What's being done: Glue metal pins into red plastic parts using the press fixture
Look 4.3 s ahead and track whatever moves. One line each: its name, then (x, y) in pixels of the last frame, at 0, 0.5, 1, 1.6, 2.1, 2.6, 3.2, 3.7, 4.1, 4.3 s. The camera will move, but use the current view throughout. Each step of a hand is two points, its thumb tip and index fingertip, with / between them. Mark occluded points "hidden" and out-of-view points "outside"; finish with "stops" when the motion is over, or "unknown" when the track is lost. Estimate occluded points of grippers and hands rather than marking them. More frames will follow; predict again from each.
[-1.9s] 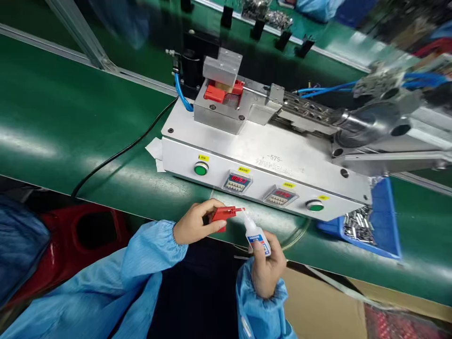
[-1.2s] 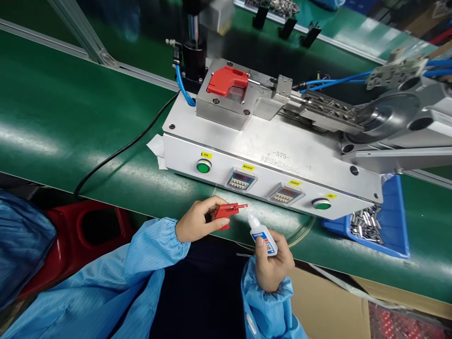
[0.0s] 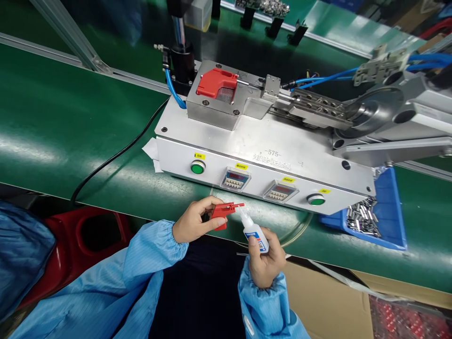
red plastic gun-shaped part: (214, 82) (214, 82) (214, 82) (214, 82) (214, 82) (214, 82) (214, 82) (214, 82) (214, 82) (222, 74)
red plastic gun-shaped part: (222, 213) (220, 211) (217, 215) (223, 218) (225, 217) (229, 211) stops
white glue bottle: (254, 234) (272, 227) (270, 223) stops
small metal pin tube: hidden hidden hidden hidden (418, 215) (282, 69) (257, 74) (253, 73) hidden hidden
left hand: (228, 219)/(227, 210) (221, 215)/(221, 207) (220, 218)/(214, 203) (224, 219)/(222, 206) (227, 220)/(227, 208) (229, 217)/(233, 207) stops
right hand: (252, 230)/(250, 228) (268, 228)/(261, 223) (272, 238)/(280, 220) (354, 193)/(359, 195) (446, 212)/(396, 206) (284, 64)/(277, 81) (268, 72)/(262, 80) (265, 69)/(252, 70) (262, 74)/(253, 83) (266, 66)/(253, 77)

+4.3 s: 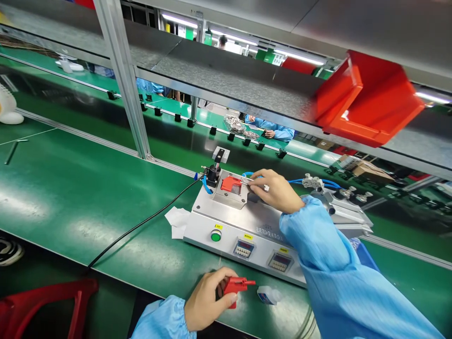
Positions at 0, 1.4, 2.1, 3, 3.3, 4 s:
red plastic gun-shaped part: (230, 184) (265, 224) stops
red plastic gun-shaped part: (234, 287) (224, 254) (240, 187) (230, 188) stops
left hand: (231, 298)/(237, 284) (227, 257)/(225, 247) (238, 188)/(236, 187) (220, 236)/(222, 236) (209, 232)/(211, 234) (226, 293)/(226, 292)
right hand: (252, 183)/(245, 184) (307, 257)/(301, 247) (320, 314)/(312, 310) (309, 270)/(310, 264) (312, 271)/(310, 268) (293, 289)/(308, 274)

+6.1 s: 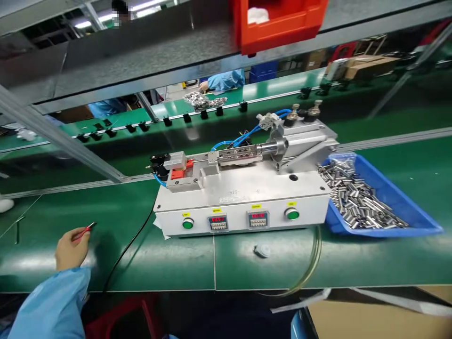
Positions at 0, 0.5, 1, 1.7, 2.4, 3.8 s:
red plastic gun-shaped part: hidden hidden (241, 299) (222, 274) stops
white glue bottle: (261, 250) (261, 250) (261, 250) (260, 257) (275, 261) (266, 261)

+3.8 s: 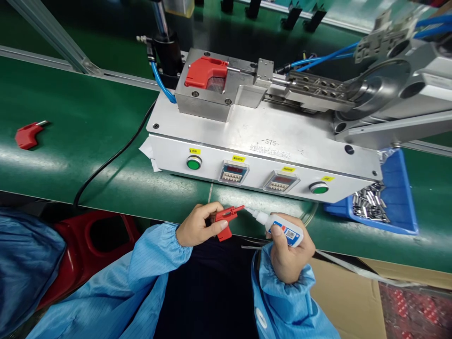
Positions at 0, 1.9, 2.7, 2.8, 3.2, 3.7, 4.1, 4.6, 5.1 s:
red plastic gun-shaped part: (204, 72) (204, 72) (204, 72) (204, 72) (204, 72) (205, 59) (199, 26) (281, 136) (287, 137)
red plastic gun-shaped part: (225, 221) (223, 224) (230, 223) (228, 220) (228, 219) (228, 219) (228, 218) (219, 208) (203, 209)
white glue bottle: (281, 227) (270, 216) stops
small metal pin tube: hidden hidden (415, 127) (323, 78) (247, 58) hidden hidden hidden hidden
left hand: (229, 221)/(220, 223) (226, 223)/(219, 225) (233, 221)/(225, 222) (232, 219)/(224, 219) (230, 218)/(225, 217) (230, 218)/(227, 218) (229, 218)/(225, 217) (221, 207)/(226, 199) (208, 206)/(219, 193)
right hand: (274, 220)/(271, 217) (348, 177)/(353, 175) (437, 113)/(416, 130) (336, 68)/(338, 90) (254, 58)/(251, 69) (241, 57)/(231, 61) (228, 29)/(221, 36) (298, 135)/(293, 131) (303, 139)/(296, 129)

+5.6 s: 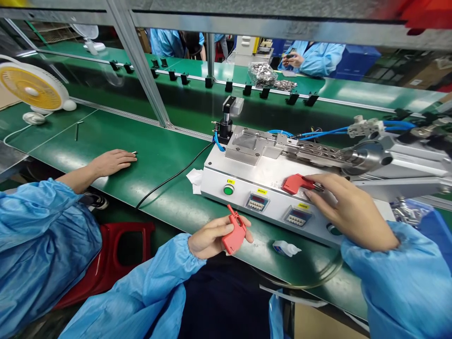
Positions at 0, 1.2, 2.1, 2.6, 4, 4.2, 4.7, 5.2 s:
red plastic gun-shaped part: (234, 233) (234, 229) (236, 223) (236, 224) (138, 189) (142, 186) (155, 180) (157, 181)
white wiping cloth: (195, 180) (195, 180) (195, 180) (195, 180) (183, 184) (163, 214) (167, 200) (158, 194)
left hand: (236, 224)/(247, 224) (232, 213)/(251, 217) (236, 206)/(237, 216) (240, 210)/(234, 216) (137, 190)/(142, 178) (142, 186)/(148, 176) (153, 182)/(160, 173) (157, 183)/(164, 173)
right hand: (308, 188)/(302, 179) (305, 187)/(301, 178) (302, 187)/(300, 179) (302, 186)/(300, 178) (183, 191)/(183, 196) (170, 202)/(172, 207) (158, 174)/(169, 182) (152, 180)/(172, 182)

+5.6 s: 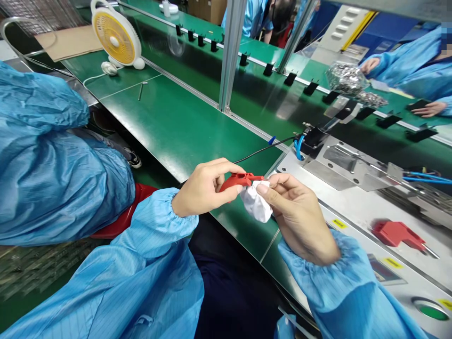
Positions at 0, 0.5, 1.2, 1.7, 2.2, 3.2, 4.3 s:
red plastic gun-shaped part: (237, 182) (238, 183) (235, 180) (233, 186) (233, 187) (376, 170) (362, 165)
white wiping cloth: (256, 202) (256, 201) (265, 191) (267, 188) (271, 187) (270, 203) hidden
left hand: (238, 184)/(245, 177) (240, 185)/(246, 179) (239, 185)/(241, 175) (247, 185)/(245, 181) (245, 182)/(249, 180) (379, 174)/(394, 163) (354, 163)/(340, 167)
right hand: (254, 183)/(269, 188) (253, 182)/(267, 187) (258, 171)/(275, 181) (254, 170)/(261, 182) (267, 166)/(274, 178) (264, 272)/(266, 286) outside

